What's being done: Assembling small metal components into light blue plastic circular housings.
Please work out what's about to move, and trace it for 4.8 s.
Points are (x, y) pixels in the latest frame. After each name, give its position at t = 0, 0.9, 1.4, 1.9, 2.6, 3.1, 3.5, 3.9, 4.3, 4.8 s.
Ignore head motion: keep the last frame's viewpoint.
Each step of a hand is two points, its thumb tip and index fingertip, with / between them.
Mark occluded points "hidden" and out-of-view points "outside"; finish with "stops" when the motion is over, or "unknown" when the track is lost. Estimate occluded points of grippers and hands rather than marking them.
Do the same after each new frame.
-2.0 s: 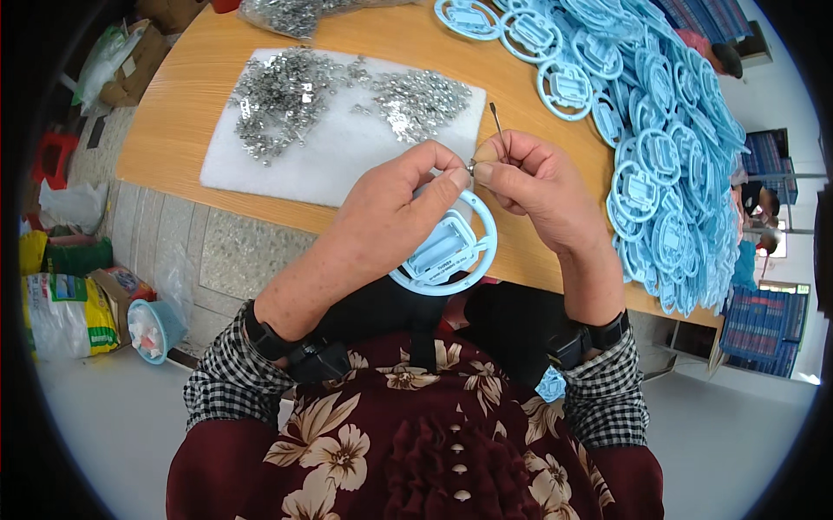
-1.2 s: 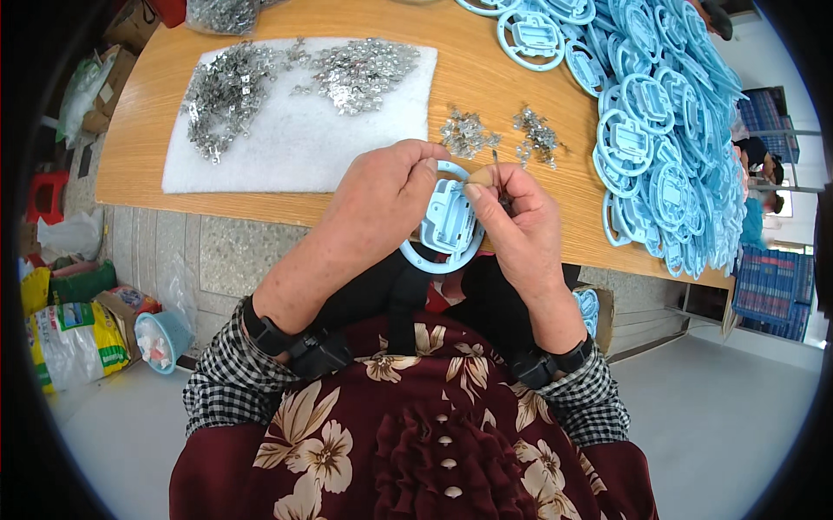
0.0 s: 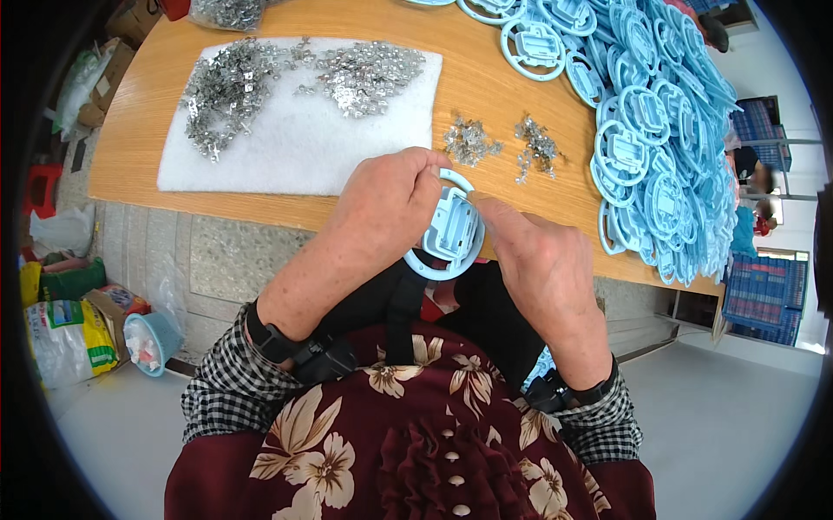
light blue circular plastic housing: (442, 225) (449, 224) (465, 233) (507, 247) (480, 217) (477, 234) (430, 216) (379, 253) (368, 264) (349, 266)
small thin screwdriver: hidden hidden (524, 191) (552, 198) (509, 225) (506, 232) (553, 221) (532, 172) (373, 114) (423, 80)
left hand: (434, 167)/(436, 168) (435, 168)/(437, 165) (453, 176)/(465, 176) (491, 209)/(502, 185) (500, 200)/(517, 184) (497, 227)/(519, 216) (435, 206)/(485, 195) (355, 219)/(402, 183) (352, 250)/(386, 204) (331, 254)/(364, 207)
right hand: (499, 230)/(486, 205) (498, 214)/(486, 203) (521, 211)/(509, 220) (564, 216)/(529, 213) (522, 239)/(521, 238) (519, 242)/(511, 251) (554, 229)/(547, 237) (519, 179)/(522, 168) (377, 121)/(375, 109) (423, 92)/(429, 77)

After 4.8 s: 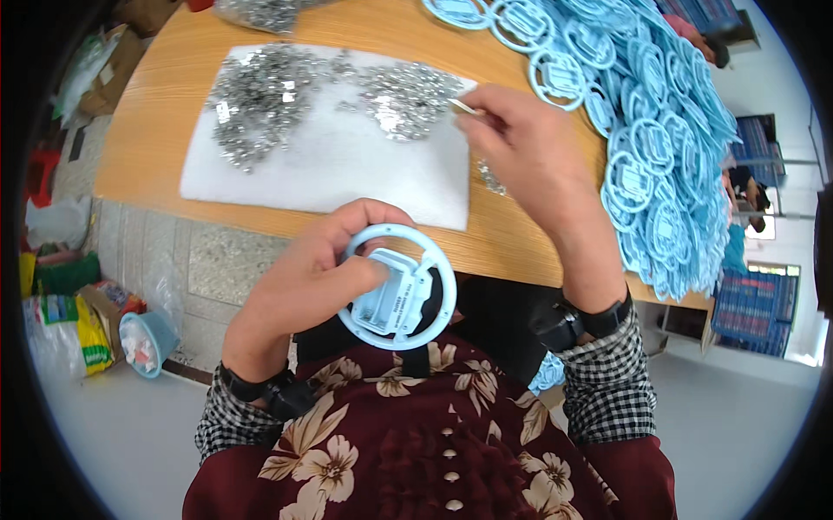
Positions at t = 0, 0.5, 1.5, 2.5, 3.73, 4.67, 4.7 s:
light blue circular plastic housing: (396, 287) (467, 287) (484, 292) (491, 267) (516, 292) (491, 260) (492, 260)
small thin screwdriver: (471, 110) (545, 173) (538, 173) (563, 248) (565, 256) (567, 246) (569, 247)
left hand: (379, 276)/(410, 230) (458, 275)/(482, 240) (486, 270)/(504, 249) (507, 214)/(503, 221) (511, 275)/(531, 240) (508, 241)/(528, 266) (506, 239)/(529, 265)
right hand: (471, 123)/(476, 107) (542, 189)/(544, 173) (533, 188)/(535, 179) (537, 257)/(542, 249) (548, 259)/(525, 273) (535, 260)/(529, 256) (536, 260)/(531, 255)

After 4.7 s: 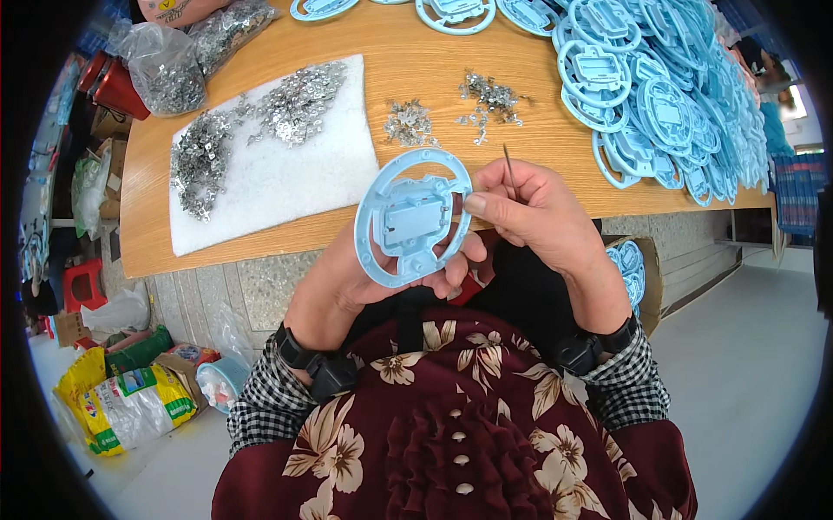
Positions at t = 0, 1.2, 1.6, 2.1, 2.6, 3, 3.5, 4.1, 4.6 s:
light blue circular plastic housing: hidden hidden hidden outside (524, 208) (465, 217) (467, 214) (471, 200) (463, 157)
small thin screwdriver: (510, 170) hidden hidden hidden (594, 186) (542, 162) (533, 91) (551, 97) (583, 148)
left hand: (412, 191)/(466, 208) (532, 237)/(531, 243) (472, 11)/outside (467, 10)/outside (522, 217)/(511, 151) (462, 173)/(470, 169) (472, 183)/(473, 172) (462, 156)/(467, 155) (432, 125)/(443, 116)
right hand: (469, 200)/(469, 196) (659, 288)/(654, 287) (578, 250)/(579, 239) (586, 225)/(584, 223) (567, 186)/(546, 188) (546, 164)/(541, 167) (536, 102)/(537, 98) (545, 108)/(552, 111) (548, 168)/(536, 170)

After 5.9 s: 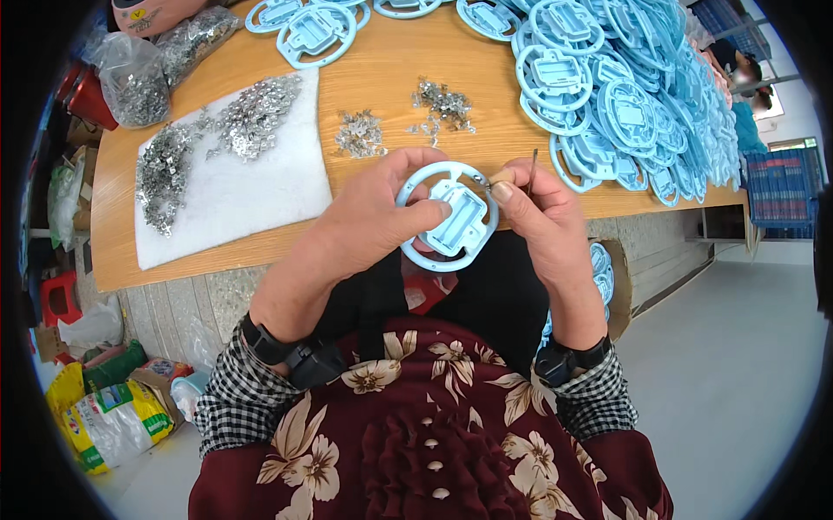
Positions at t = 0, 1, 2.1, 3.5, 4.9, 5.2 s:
light blue circular plastic housing: (446, 216) (443, 216) (447, 221) (450, 221) (430, 204) (431, 197)
small thin screwdriver: (532, 172) (485, 195) (489, 177) hidden (478, 195) (467, 185)
left hand: (445, 208)/(441, 170) (451, 199)/(445, 179) (453, 204)/(448, 183) (450, 202)/(445, 183) (447, 190)/(465, 158) (446, 175)/(473, 161)
right hand: (503, 186)/(491, 183) (484, 204)/(480, 188) (479, 199)/(481, 190) (513, 229)/(482, 187) (487, 217)/(483, 191) (465, 234)/(456, 197)

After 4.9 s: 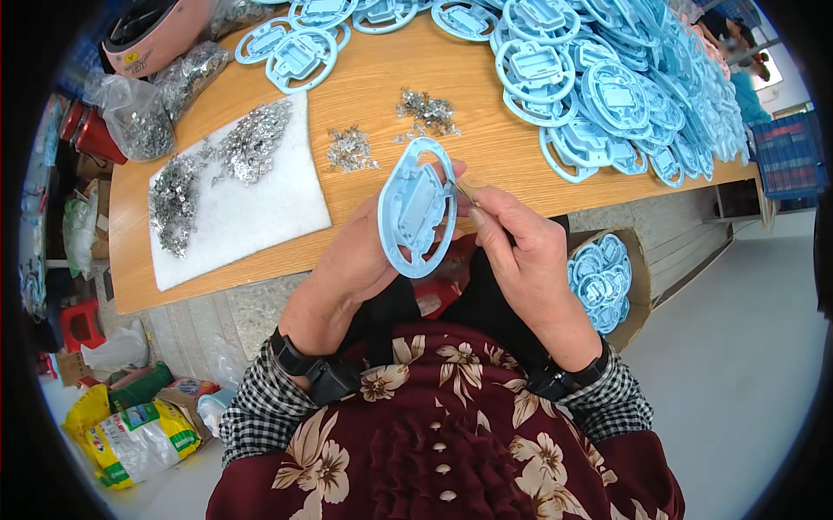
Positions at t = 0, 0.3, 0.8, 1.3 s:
light blue circular plastic housing: (418, 208) (420, 201) (490, 216) (400, 276)
small thin screwdriver: (466, 195) (455, 186) (439, 172) (424, 159)
left hand: (430, 193)/(450, 160) (429, 179)/(460, 162) (456, 205)/(458, 163) (399, 243)/(412, 223)
right hand: (478, 216)/(470, 190) (458, 235)/(443, 199) (532, 214)/(518, 210) (420, 167)/(421, 153)

